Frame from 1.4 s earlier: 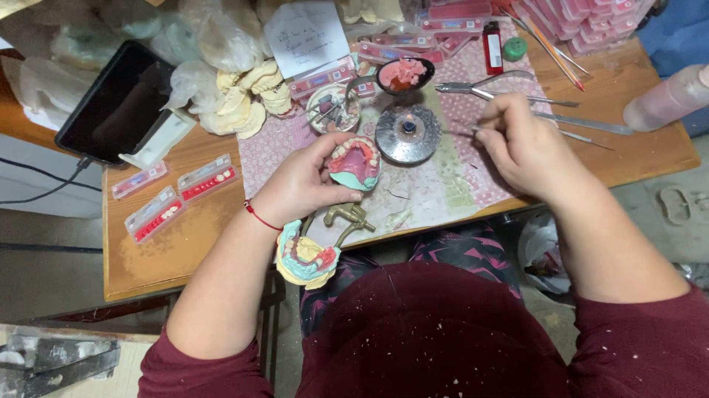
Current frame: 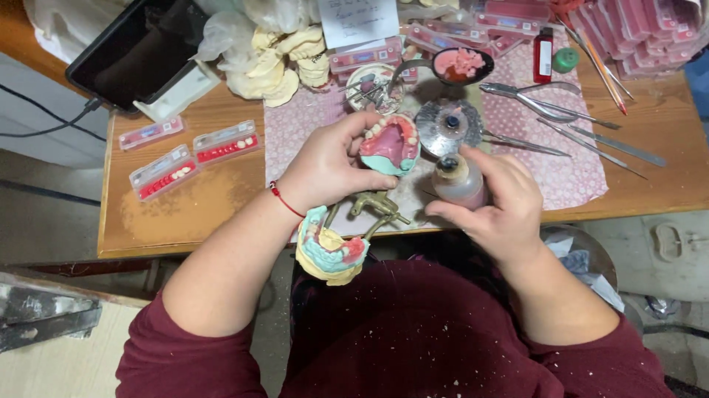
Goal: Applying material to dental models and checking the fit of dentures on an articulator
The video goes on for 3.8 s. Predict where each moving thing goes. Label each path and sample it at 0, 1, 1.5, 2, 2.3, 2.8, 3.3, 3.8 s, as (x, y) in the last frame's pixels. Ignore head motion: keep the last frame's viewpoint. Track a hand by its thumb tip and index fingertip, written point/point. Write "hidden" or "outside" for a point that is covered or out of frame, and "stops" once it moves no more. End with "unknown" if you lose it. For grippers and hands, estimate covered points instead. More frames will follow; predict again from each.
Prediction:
brass articulator with denture models: (366, 206) (368, 208) (369, 207) (368, 194) (367, 191) (365, 198) stops
plastic alcohol torch bottle with pink liquid: (461, 184) (457, 187) (457, 190) outside outside outside stops
flat metal wax knife: (620, 146) (620, 146) (620, 146) (620, 146) (620, 146) (603, 136) (633, 133) (431, 163)
left hand: (395, 185)/(390, 122) (399, 188)/(399, 128) (401, 189)/(400, 126) (392, 180)/(385, 118) (386, 179)/(382, 116) (390, 176)/(394, 125) (393, 150)/(398, 130) (391, 154)/(396, 132)
right hand: (425, 202)/(466, 148) (426, 199)/(461, 153) (426, 202)/(454, 161) (689, 128)/outside (705, 138)/outside (634, 151)/(614, 139) (643, 148)/(639, 132) (416, 185)/(460, 183)

